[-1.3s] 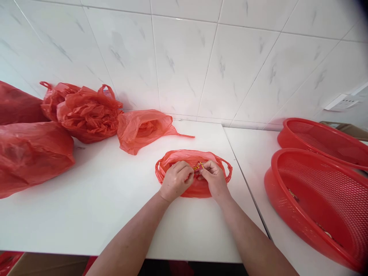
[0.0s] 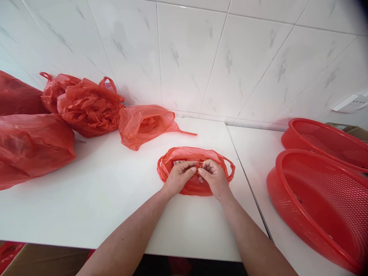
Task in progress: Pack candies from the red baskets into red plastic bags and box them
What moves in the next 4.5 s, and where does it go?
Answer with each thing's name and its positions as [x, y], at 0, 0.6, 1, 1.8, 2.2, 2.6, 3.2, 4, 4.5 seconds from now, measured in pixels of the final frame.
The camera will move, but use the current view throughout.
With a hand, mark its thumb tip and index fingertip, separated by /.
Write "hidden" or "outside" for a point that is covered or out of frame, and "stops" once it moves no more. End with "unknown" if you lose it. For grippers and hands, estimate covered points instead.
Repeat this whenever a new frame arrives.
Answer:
left hand: [196, 168]/[199, 164] [197, 173]/[194, 168] [197, 172]/[193, 170] [193, 169]/[197, 169] [189, 170]/[194, 173] [190, 167]/[193, 169] [190, 168]/[192, 171] [190, 169]/[192, 172] [188, 167]/[190, 169]
right hand: [200, 169]/[203, 171] [199, 170]/[202, 172] [198, 169]/[196, 170] [200, 171]/[203, 176] [200, 172]/[202, 177] [201, 166]/[197, 166] [197, 171]/[200, 174] [198, 168]/[196, 171] [198, 168]/[194, 167]

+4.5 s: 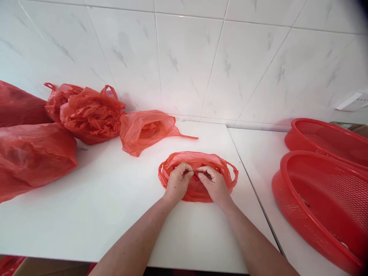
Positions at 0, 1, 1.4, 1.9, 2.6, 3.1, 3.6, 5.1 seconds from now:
left hand: [191, 173]/[193, 175] [195, 174]/[196, 176] [193, 175]/[196, 177] [192, 172]/[194, 174] [193, 174]/[195, 175] [192, 170]/[193, 173] [193, 174]/[196, 176] [196, 174]/[201, 175]
right hand: [201, 174]/[197, 172] [202, 175]/[201, 179] [201, 176]/[198, 179] [202, 174]/[200, 176] [201, 177]/[201, 179] [200, 174]/[199, 175] [202, 177]/[200, 180] [203, 170]/[203, 174]

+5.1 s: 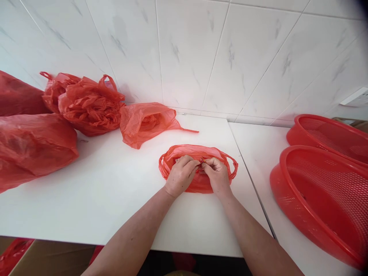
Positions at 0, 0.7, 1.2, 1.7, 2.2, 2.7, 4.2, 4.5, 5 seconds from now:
left hand: [195, 166]/[200, 167] [191, 163]/[195, 165] [193, 163]/[193, 164] [193, 166]/[197, 163] [196, 167]/[200, 168] [195, 165]/[198, 166] [190, 164]/[193, 169] stops

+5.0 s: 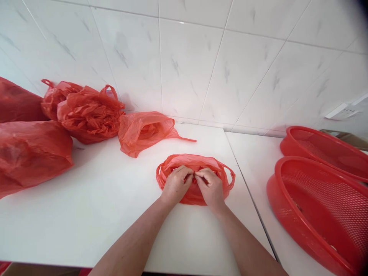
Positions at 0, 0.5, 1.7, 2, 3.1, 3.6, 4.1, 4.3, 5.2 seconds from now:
red and gold wrapped candy: [194, 177] [193, 176] [193, 190] stops
red candy with white label: hidden hidden [180, 164] [191, 171] [193, 180] [195, 176] [193, 175] [197, 172] [198, 179]
left hand: [188, 176]/[192, 179] [183, 172]/[187, 174] [179, 170]/[183, 161] [189, 176]/[192, 166] [188, 173]/[191, 175] [194, 178]/[192, 165] [192, 173]/[189, 168] [190, 175]/[192, 171] [193, 176]/[193, 178]
right hand: [198, 176]/[194, 178] [199, 174]/[199, 179] [201, 173]/[198, 172] [200, 175]/[198, 179] [198, 176]/[202, 183] [200, 173]/[204, 181] [197, 177]/[199, 183] [202, 172]/[202, 179] [201, 174]/[198, 177]

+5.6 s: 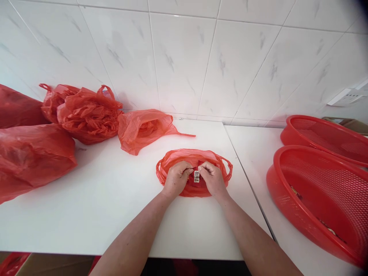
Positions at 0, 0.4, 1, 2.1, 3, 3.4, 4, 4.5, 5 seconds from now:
red plastic bag: [194, 175] [194, 175] [194, 175] [194, 175] [194, 175] [194, 175] [194, 175] [195, 175] [200, 180]
red candy with white label: [197, 176] [198, 175] [196, 177] [196, 167] [184, 162] [180, 164] stops
left hand: [191, 170]/[193, 174] [192, 168]/[195, 170] [192, 169]/[191, 175] [190, 165]/[190, 168] [177, 162]/[179, 161] [178, 162]/[180, 161] [185, 168]/[187, 166] [189, 181]/[193, 178] [188, 205]/[186, 188]
right hand: [200, 168]/[203, 175] [201, 166]/[203, 174] [198, 168]/[200, 176] [201, 167]/[202, 171] [189, 184]/[194, 183] [194, 183]/[194, 181] [212, 162]/[209, 161] [200, 173]/[203, 162] [216, 167]/[213, 161]

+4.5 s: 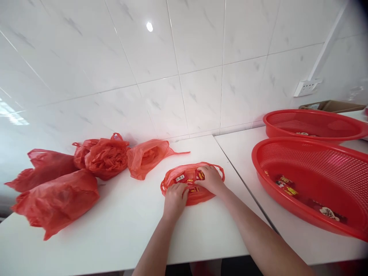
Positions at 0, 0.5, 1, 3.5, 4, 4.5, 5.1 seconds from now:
left hand: [187, 190]/[190, 187] [190, 213]/[186, 197] [190, 213]/[179, 194] [187, 219]/[181, 198] [168, 208]/[164, 197] [167, 185]/[164, 176] [152, 167]/[151, 156]
right hand: [196, 183]/[198, 172] [204, 173]/[203, 169] [207, 201]/[208, 187] [206, 200]/[206, 189] [206, 205]/[205, 192] [216, 179]/[220, 171] [228, 151]/[227, 150]

